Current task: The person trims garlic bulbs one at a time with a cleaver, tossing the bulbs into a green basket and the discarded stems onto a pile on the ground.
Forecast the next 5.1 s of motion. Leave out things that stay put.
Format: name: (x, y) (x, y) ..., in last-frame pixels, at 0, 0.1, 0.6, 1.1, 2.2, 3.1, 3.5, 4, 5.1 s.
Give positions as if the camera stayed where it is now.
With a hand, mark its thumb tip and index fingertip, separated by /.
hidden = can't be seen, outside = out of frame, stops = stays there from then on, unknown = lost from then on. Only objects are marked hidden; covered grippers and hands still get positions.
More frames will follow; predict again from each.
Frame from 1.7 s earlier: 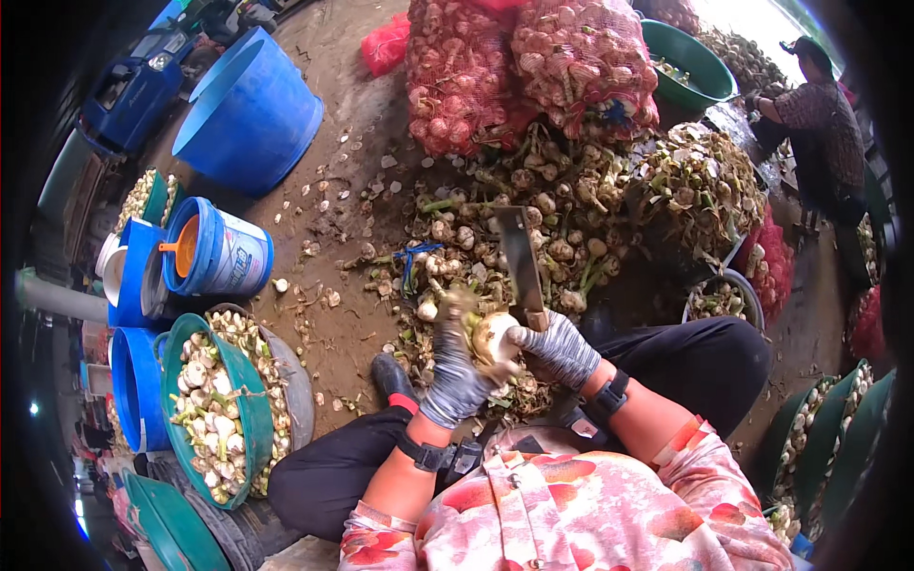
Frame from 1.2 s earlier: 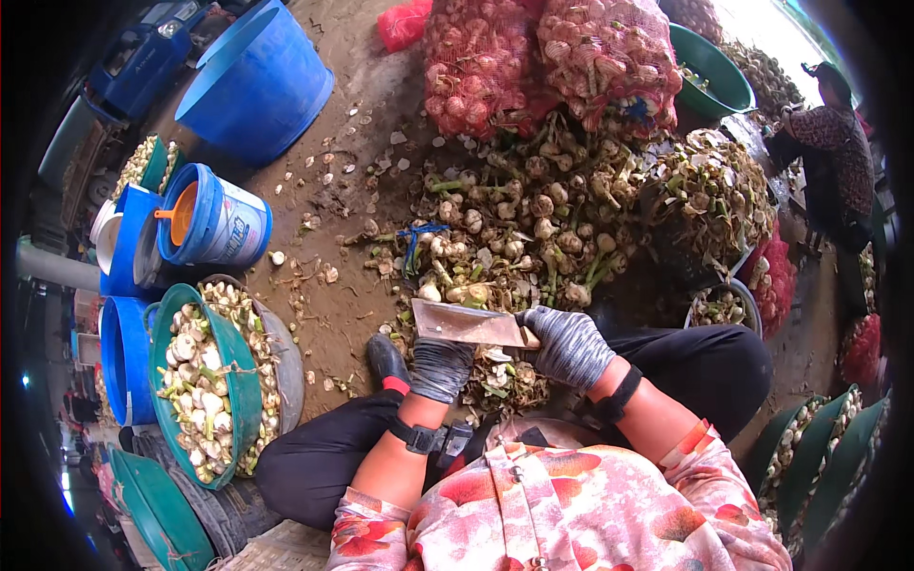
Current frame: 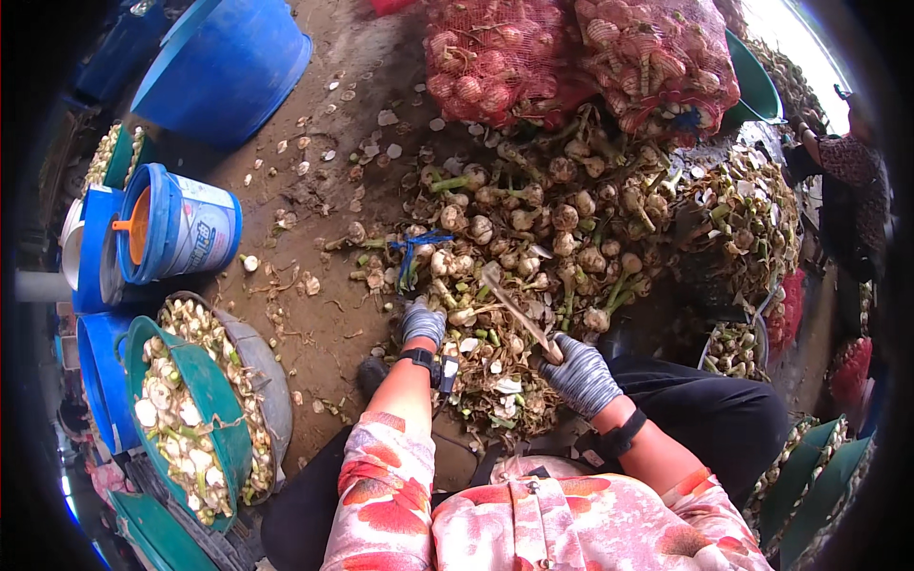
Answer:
steel cleaver: (520, 313) (505, 318) (462, 364) (533, 314) (487, 422) (549, 299) (529, 291) (505, 310) (578, 294)
garlic bulb: (427, 303) (426, 307) (469, 331) (497, 381) (494, 361) (242, 395) hidden hidden hidden
garlic bulb: hidden hidden hidden hidden hidden (460, 321) (460, 321) (456, 306) (530, 427)
left hand: (439, 301)/(430, 301) (437, 304)/(434, 304) (467, 366)/(460, 335) (515, 396)/(499, 357) (498, 405)/(488, 365) (243, 418)/(251, 383) (351, 296)/(362, 304) (445, 298)/(446, 290) (441, 364)/(460, 353)
right hand: (533, 360)/(551, 355) (527, 364)/(543, 354) (518, 386)/(528, 372) (538, 377)/(549, 358) (562, 427)/(568, 418) (567, 348)/(579, 337) (541, 346)/(557, 337) (533, 358)/(549, 348) (551, 374)/(548, 377)

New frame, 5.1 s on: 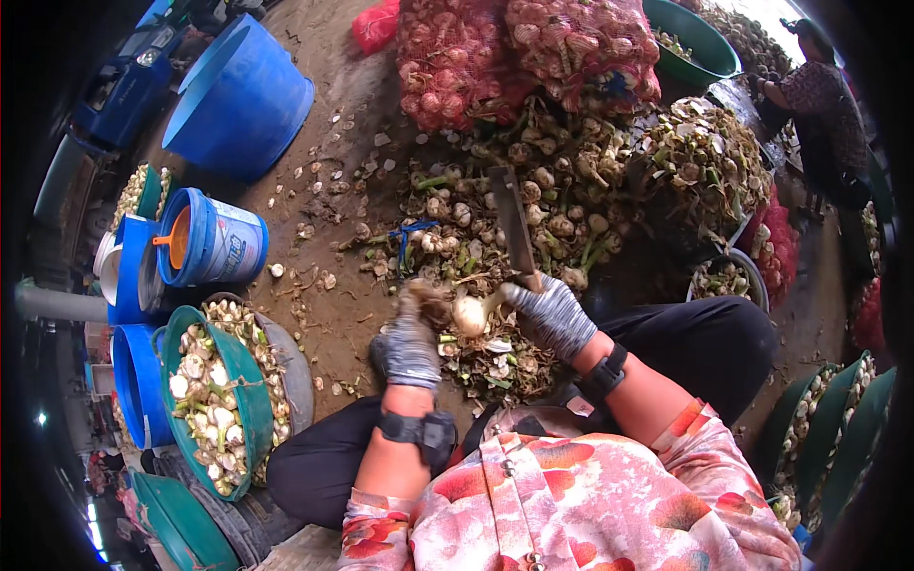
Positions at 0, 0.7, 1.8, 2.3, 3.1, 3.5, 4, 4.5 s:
steel cleaver: (513, 226) (463, 305) (508, 237) (507, 228) (494, 256) (474, 263) (440, 328) (465, 341)
garlic bulb: (468, 314) (449, 316) (193, 364) hidden hidden hidden hidden hidden
garlic bulb: hidden hidden (420, 243) (420, 243) (439, 249) (444, 255) (450, 299) (457, 317)
left hand: (417, 300)/(433, 292) (487, 326)/(475, 293) (199, 371)/(204, 346) (426, 256)/(405, 237) (448, 267)/(425, 243) (464, 273)/(451, 250) (460, 335)/(453, 308) (472, 339)/(467, 318)
right hand: (500, 291)/(506, 303) (516, 331)/(522, 316) (524, 281)/(538, 277) (514, 280)/(525, 277) (506, 296)/(521, 293) (511, 296)/(521, 286) (504, 337)/(506, 329) (517, 336)/(517, 330)

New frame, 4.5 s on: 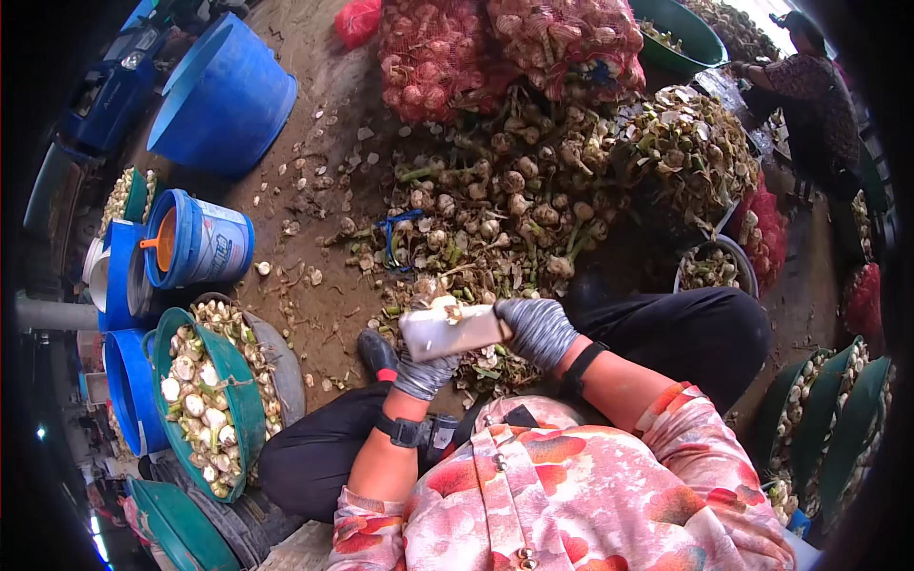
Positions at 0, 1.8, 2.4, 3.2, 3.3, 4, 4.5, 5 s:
steel cleaver: (453, 331) (492, 276) (482, 249) (484, 259) (471, 262) (466, 257) (477, 261) (468, 255)
blue string: (394, 226) (394, 226) (394, 226) (394, 226) (394, 226) (406, 226) (369, 309) (369, 309)
garlic bulb: (444, 307) (436, 330) (462, 311) (181, 376) (167, 384) hidden hidden hidden
left hand: (460, 329)/(455, 308) (469, 338)/(445, 310) (439, 308)/(463, 290) (179, 392)/(177, 356) (171, 394)/(169, 356) (395, 241)/(393, 230) (340, 261)/(331, 241) (370, 253)/(353, 243)
right hand: (506, 325)/(505, 319) (531, 305)/(532, 295) (472, 323)/(479, 299) (506, 295)/(519, 294) (493, 298)/(509, 296) (479, 296)/(496, 290) (486, 294)/(503, 290) (478, 294)/(495, 288)

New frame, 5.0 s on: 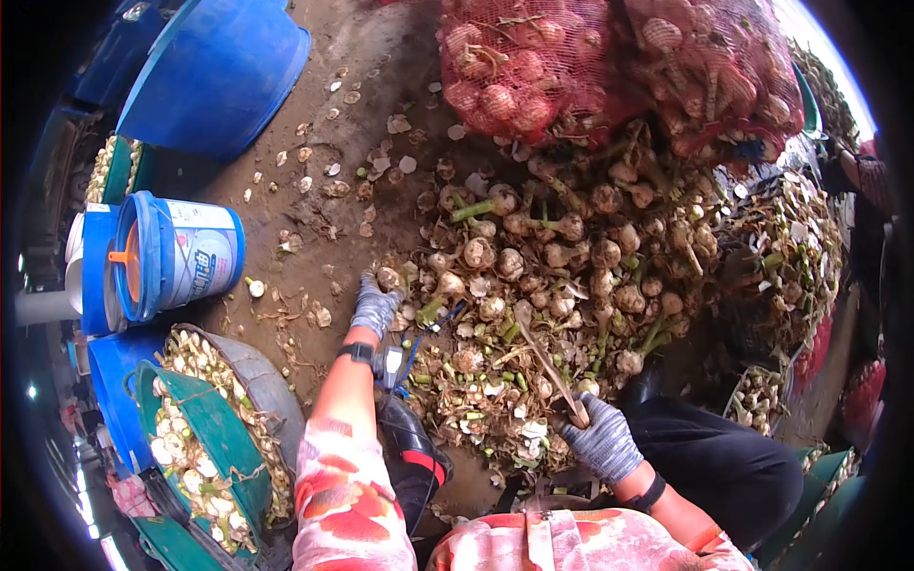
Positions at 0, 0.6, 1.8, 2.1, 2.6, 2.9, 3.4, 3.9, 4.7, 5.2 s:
steel cleaver: (546, 361) (487, 431) (599, 359) (563, 413) (502, 463) (566, 395) (576, 361) (540, 364) (509, 454) (597, 377)
garlic bulb: (387, 278) (508, 400) (522, 548) (545, 512) (493, 463) (320, 553) hidden hidden hidden hidden
garlic bulb: hidden hidden hidden hidden hidden hidden (479, 282) (466, 291) (513, 433) (520, 497)
left hand: (400, 292)/(379, 273) (492, 421)/(491, 375) (517, 513)/(506, 467) (544, 477)/(523, 439) (510, 445)/(506, 419) (270, 497)/(271, 469) (401, 285)/(390, 265) (468, 299)/(458, 279) (513, 444)/(510, 411) (553, 484)/(527, 450)
right hand: (554, 422)/(571, 410) (558, 453)/(562, 441) (610, 403)/(612, 395) (548, 489)/(542, 464) (543, 491)/(558, 457) (575, 435)/(588, 422) (575, 417)/(588, 409) (553, 418)/(573, 407) (571, 459)/(575, 452) (588, 435)/(588, 429)

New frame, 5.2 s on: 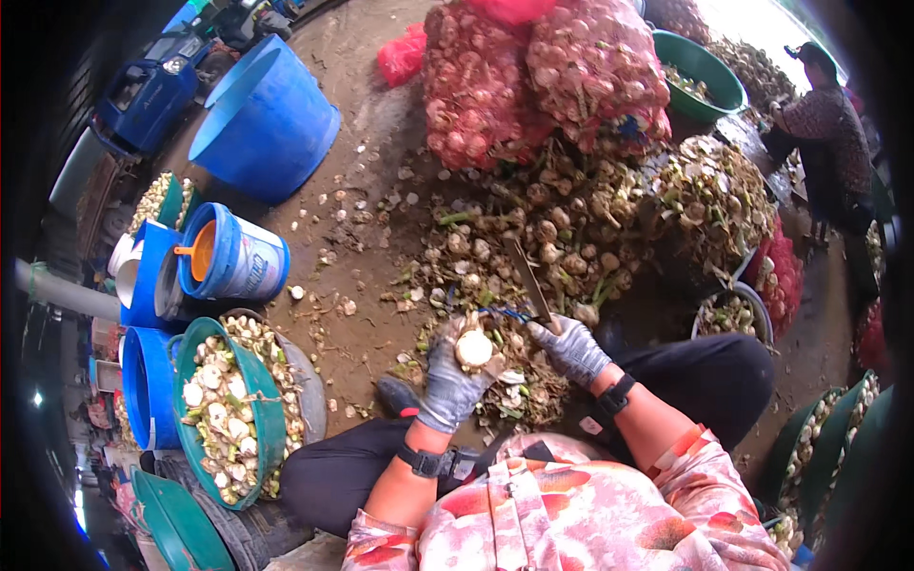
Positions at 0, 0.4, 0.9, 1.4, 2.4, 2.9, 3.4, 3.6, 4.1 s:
steel cleaver: (530, 283) (534, 329) (487, 352) (511, 307) (512, 298) (483, 301) (463, 343) (460, 359) (472, 368)
garlic bulb: (473, 348) (503, 335) (493, 336) (424, 335) hidden hidden hidden hidden hidden
garlic bulb: hidden hidden hidden hidden (429, 274) (477, 292) (464, 317) (472, 329) (485, 340)
left hand: (505, 358)/(479, 322) (489, 337)/(504, 324) (502, 364)/(500, 340) (414, 337)/(427, 323) (450, 276)/(427, 265) (466, 296)/(474, 285) (474, 342)/(474, 327) (477, 347)/(477, 328) (495, 371)/(492, 344)
right hand: (532, 328)/(539, 337) (512, 360)/(512, 335) (528, 369)/(536, 358) (529, 346)/(544, 340) (516, 334)/(533, 332) (521, 331)/(529, 320) (521, 356)/(524, 348) (521, 367)/(524, 359) (531, 376)/(533, 369)

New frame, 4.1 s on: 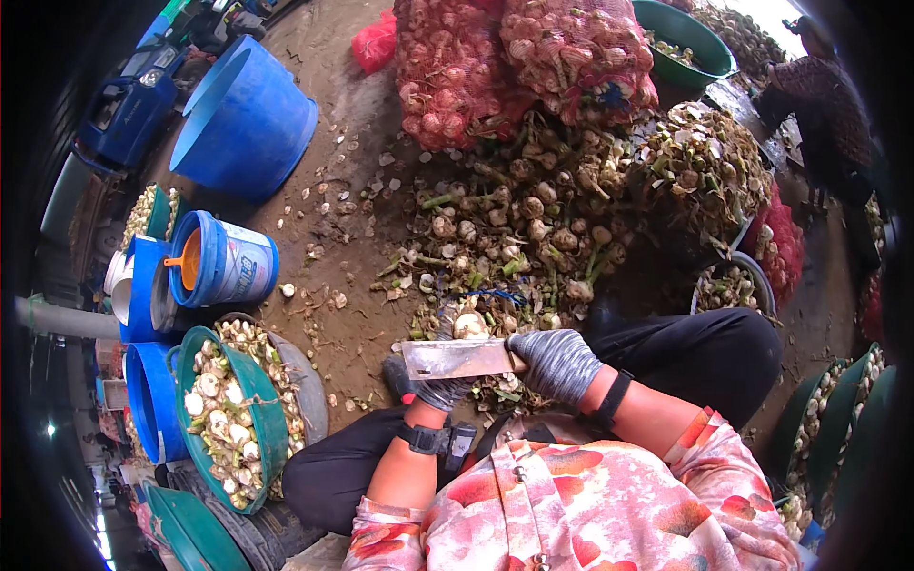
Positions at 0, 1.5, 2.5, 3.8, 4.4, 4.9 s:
steel cleaver: (457, 358) (486, 314) (491, 298) (544, 302) (522, 292) (499, 259)
garlic bulb: (470, 327) (428, 324) hidden hidden hidden hidden
garlic stem scrap: hidden hidden (396, 278) (528, 194) hidden hidden
garlic bulb: hidden hidden hidden (452, 205) (438, 232) (463, 263)
left hand: (483, 359)/(477, 331) (428, 334)/(425, 319) (418, 282)/(401, 269) (534, 215)/(534, 200) (446, 252)/(430, 228) (462, 263)/(468, 258)
right hand: (518, 363)/(521, 355) (514, 348)/(529, 337) (502, 329)/(520, 326) (523, 318)/(536, 322) (514, 314)/(532, 319) (508, 305)/(526, 301)

